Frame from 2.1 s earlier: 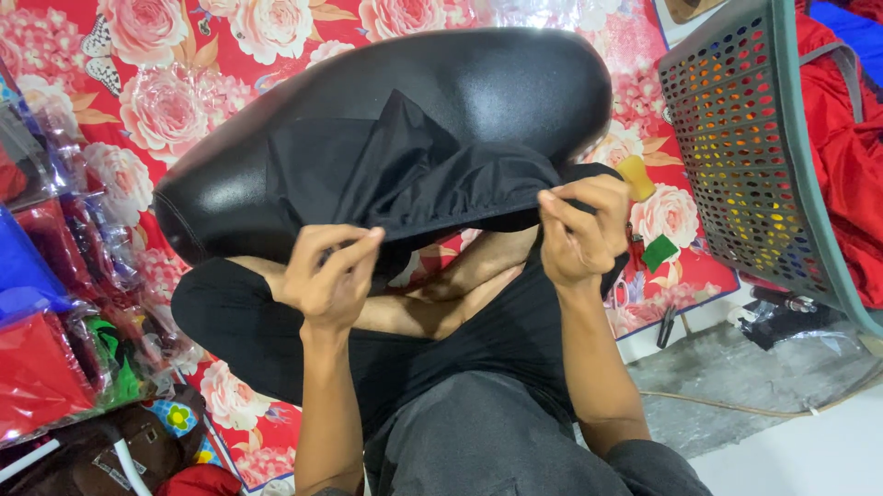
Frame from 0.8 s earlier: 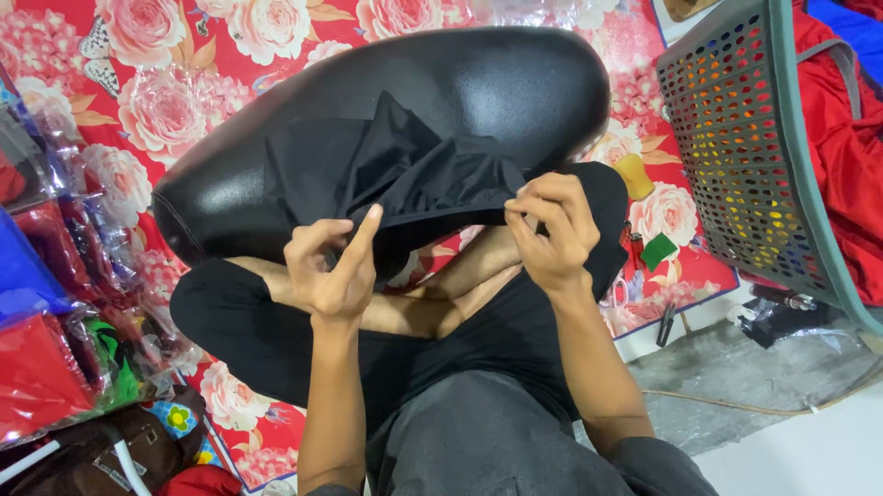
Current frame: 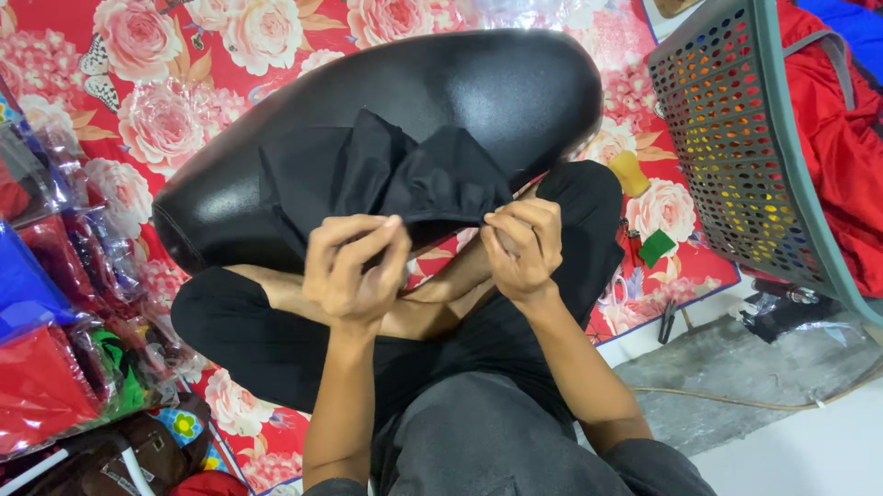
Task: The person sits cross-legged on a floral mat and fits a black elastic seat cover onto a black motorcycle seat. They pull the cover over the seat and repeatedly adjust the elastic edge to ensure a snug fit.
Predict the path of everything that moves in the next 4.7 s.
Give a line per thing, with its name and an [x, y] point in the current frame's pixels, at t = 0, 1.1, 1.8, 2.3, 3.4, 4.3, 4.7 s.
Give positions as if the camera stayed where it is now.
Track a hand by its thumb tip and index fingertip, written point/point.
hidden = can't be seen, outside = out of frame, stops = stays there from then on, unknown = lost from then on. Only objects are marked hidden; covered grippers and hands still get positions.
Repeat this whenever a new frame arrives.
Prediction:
black fabric seat cover: [384, 182] [370, 191] [379, 197] [381, 189] [412, 201] [432, 211] [440, 209]
left hand: [395, 211]/[396, 219] [385, 228]/[392, 222] [399, 237]/[401, 236] [369, 234]/[372, 231] [367, 247]/[372, 256] [314, 246]/[322, 255] [326, 244]/[334, 255]
right hand: [492, 202]/[488, 210] [482, 200]/[479, 193] [484, 207]/[480, 217] [500, 194]/[491, 210] [514, 210]/[500, 218] [501, 202]/[499, 209] [513, 198]/[512, 205]

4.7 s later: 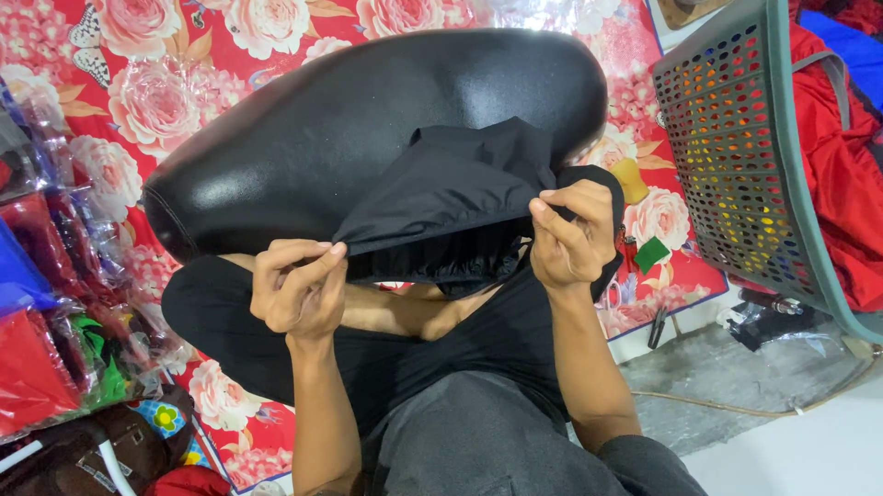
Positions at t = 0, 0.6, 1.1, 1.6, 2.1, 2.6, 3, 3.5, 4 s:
black fabric seat cover: [455, 204] [456, 208] [459, 198] [469, 186] [451, 180] [462, 178] [442, 177] [428, 209] [409, 211]
left hand: [335, 235]/[344, 246] [378, 233]/[384, 251] [365, 226]/[380, 221] [438, 229]/[444, 225] [375, 215]/[381, 223] [351, 261]/[348, 275] [364, 244]/[372, 235] [341, 244]/[350, 260] [356, 258]/[358, 248]
right hand: [530, 196]/[528, 203] [483, 210]/[490, 236] [489, 207]/[475, 198] [478, 215]/[481, 234] [480, 215]/[483, 218] [575, 227]/[547, 230] [471, 213]/[470, 210] [456, 209]/[472, 238] [451, 230]/[451, 224]

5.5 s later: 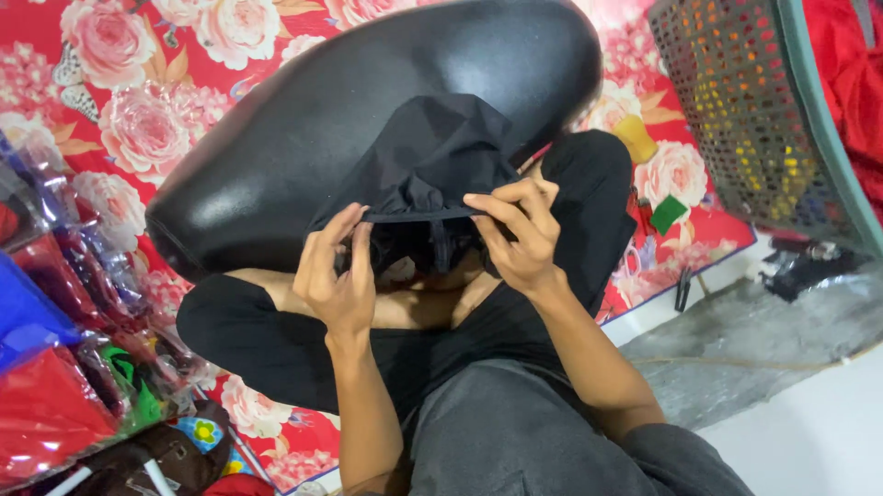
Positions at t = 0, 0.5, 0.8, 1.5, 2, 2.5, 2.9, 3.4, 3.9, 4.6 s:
black fabric seat cover: [425, 179] [396, 197] [418, 193] [424, 203] [400, 193] [411, 185] [462, 164] [439, 175] [407, 191] [420, 191]
left hand: [359, 219]/[359, 213] [424, 226]/[404, 233] [415, 225]/[410, 243] [423, 209]/[433, 240] [415, 280]/[404, 238] [375, 227]/[387, 230] [376, 236]/[393, 238] [351, 244]/[367, 250] [389, 234]/[392, 243] [394, 241]/[400, 231]
right hand: [476, 202]/[467, 200] [449, 220]/[443, 218] [465, 221]/[464, 226] [493, 221]/[481, 225] [486, 212]/[483, 228] [488, 217]/[486, 221] [574, 163]/[567, 179] [576, 170]/[569, 181] [467, 209]/[458, 197] [485, 225]/[482, 217]

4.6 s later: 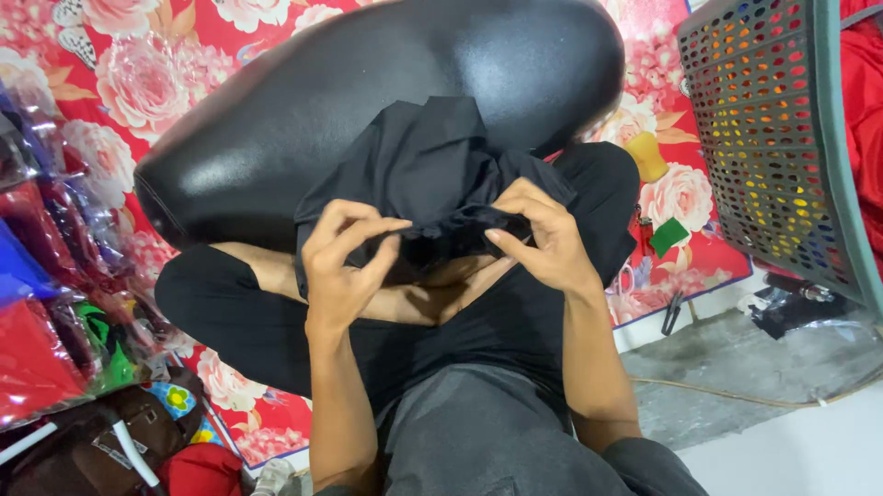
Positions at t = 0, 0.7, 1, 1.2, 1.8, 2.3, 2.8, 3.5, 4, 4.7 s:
black fabric seat cover: [428, 185] [427, 193] [408, 192] [397, 198] [393, 202] [430, 204] [410, 209] [400, 220] [393, 213] [430, 203]
left hand: [395, 233]/[402, 224] [447, 224]/[461, 229] [395, 220]/[409, 232] [367, 229]/[378, 241] [356, 240]/[360, 255] [370, 232]/[375, 244] [407, 245]/[413, 246] [347, 240]/[351, 230] [352, 258]/[351, 237] [328, 221]/[336, 231]
right hand: [490, 227]/[488, 219] [495, 216]/[482, 236] [484, 222]/[475, 237] [497, 209]/[487, 216] [552, 195]/[537, 208] [582, 185]/[579, 197] [508, 238]/[506, 246] [479, 227]/[476, 229] [497, 206]/[504, 223] [529, 217]/[528, 232]

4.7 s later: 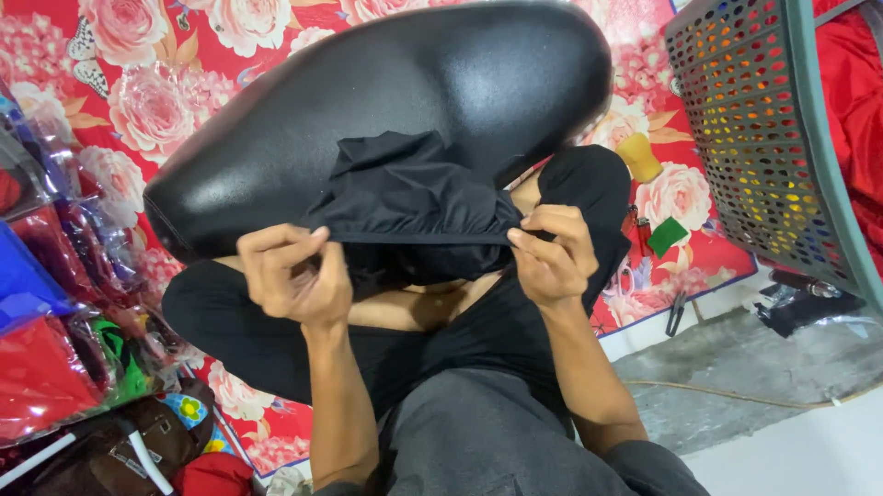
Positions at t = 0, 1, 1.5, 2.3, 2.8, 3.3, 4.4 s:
black fabric seat cover: [414, 209] [397, 228] [390, 218] [396, 215] [389, 216] [373, 214] [399, 206]
left hand: [318, 230]/[324, 239] [332, 230]/[340, 244] [423, 220]/[432, 209] [441, 239]/[444, 230] [407, 217]/[413, 229] [378, 221]/[380, 241] [392, 250]/[398, 235]
right hand: [511, 219]/[511, 234] [486, 207]/[485, 223] [453, 232]/[447, 217] [473, 237]/[460, 236] [491, 216]/[485, 227] [442, 250]/[458, 241] [484, 205]/[490, 193]

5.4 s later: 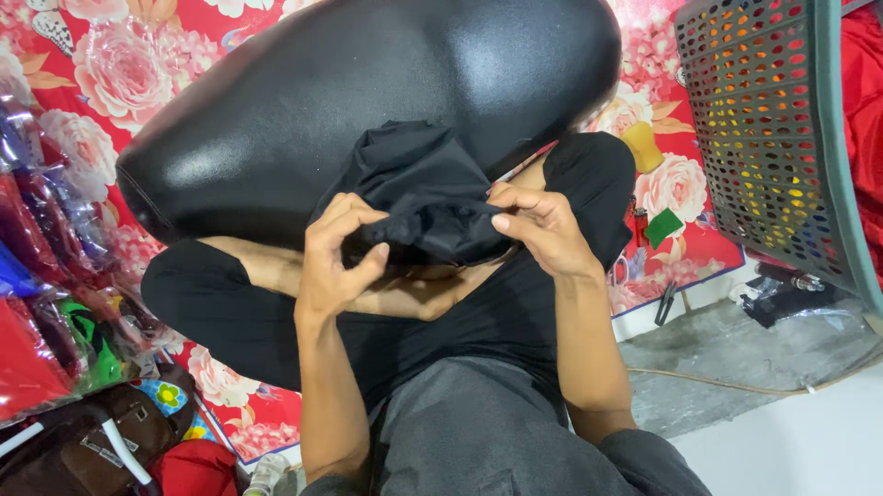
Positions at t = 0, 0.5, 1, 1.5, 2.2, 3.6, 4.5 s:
black fabric seat cover: [417, 196] [422, 190] [410, 183] [437, 180] [448, 154] [444, 150] [448, 157]
left hand: [388, 237]/[390, 227] [374, 225]/[390, 207] [424, 196]/[434, 199] [347, 206]/[354, 209] [325, 222]/[340, 232] [326, 216]/[361, 202] [441, 217]/[433, 202]
right hand: [492, 219]/[488, 216] [532, 199]/[519, 216] [457, 222]/[489, 227] [539, 189]/[531, 210] [540, 162]/[537, 187] [511, 189]/[493, 200] [522, 194]/[505, 213]

